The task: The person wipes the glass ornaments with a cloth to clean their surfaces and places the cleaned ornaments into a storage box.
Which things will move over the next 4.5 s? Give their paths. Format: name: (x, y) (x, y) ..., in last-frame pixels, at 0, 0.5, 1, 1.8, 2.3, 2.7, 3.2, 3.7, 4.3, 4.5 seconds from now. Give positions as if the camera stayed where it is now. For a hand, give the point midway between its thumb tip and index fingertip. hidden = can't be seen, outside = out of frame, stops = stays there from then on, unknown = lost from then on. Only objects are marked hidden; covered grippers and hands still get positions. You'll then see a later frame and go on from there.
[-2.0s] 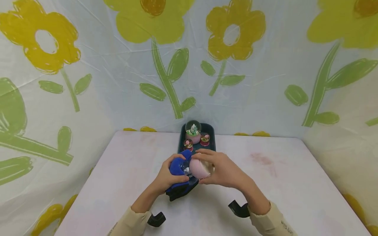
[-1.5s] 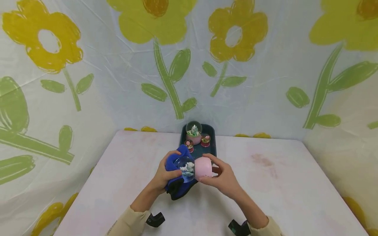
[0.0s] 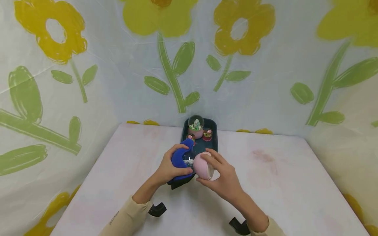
large snow globe with pink base: (197, 165) (198, 163) (198, 165) (199, 163) (200, 162) (198, 164) (201, 163) (200, 169) (211, 160) (208, 159)
left hand: (196, 158) (191, 157) (196, 162) (199, 160) (195, 155) (197, 154) (196, 156) (197, 154) (194, 150) (194, 147)
right hand: (206, 168) (208, 162) (205, 168) (207, 163) (212, 159) (206, 164) (211, 162) (204, 167) (217, 156) (217, 157)

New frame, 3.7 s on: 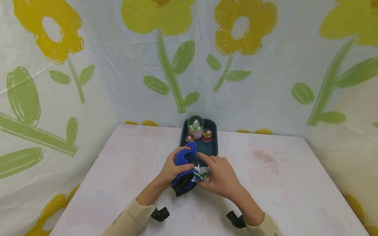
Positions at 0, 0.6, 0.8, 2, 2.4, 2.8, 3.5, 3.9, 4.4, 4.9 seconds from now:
large snow globe with pink base: (201, 172) (211, 162) (208, 161) (203, 170) (204, 168) (202, 170) (200, 169) (201, 169) (205, 168) (201, 172)
blue cloth with black trim: (184, 168) (185, 166) (186, 167) (185, 168) (185, 167) (183, 173) (182, 173) (184, 176) (186, 168) (183, 174)
left hand: (197, 156) (194, 152) (194, 149) (203, 163) (201, 166) (197, 158) (196, 162) (198, 159) (204, 168) (199, 161)
right hand: (204, 169) (218, 158) (218, 159) (207, 172) (209, 168) (209, 173) (206, 169) (209, 173) (210, 167) (207, 175)

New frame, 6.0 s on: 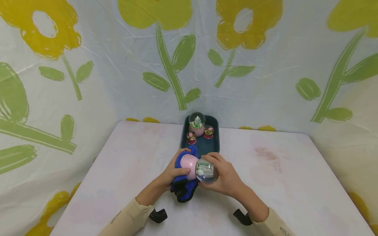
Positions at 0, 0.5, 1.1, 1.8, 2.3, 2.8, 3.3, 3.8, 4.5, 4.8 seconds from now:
large snow globe with pink base: (200, 169) (204, 166) (201, 168) (204, 170) (201, 174) (206, 165) (216, 149) (211, 133) (208, 134) (207, 137)
blue cloth with black trim: (184, 176) (185, 167) (185, 177) (185, 168) (184, 180) (182, 169) (176, 160) (172, 162) (172, 164) (172, 165)
left hand: (197, 159) (202, 167) (198, 159) (202, 169) (200, 161) (196, 155) (185, 148) (182, 150) stops
right hand: (206, 171) (209, 167) (206, 171) (209, 163) (205, 176) (214, 162) (222, 143) (217, 126) (212, 126) (211, 129)

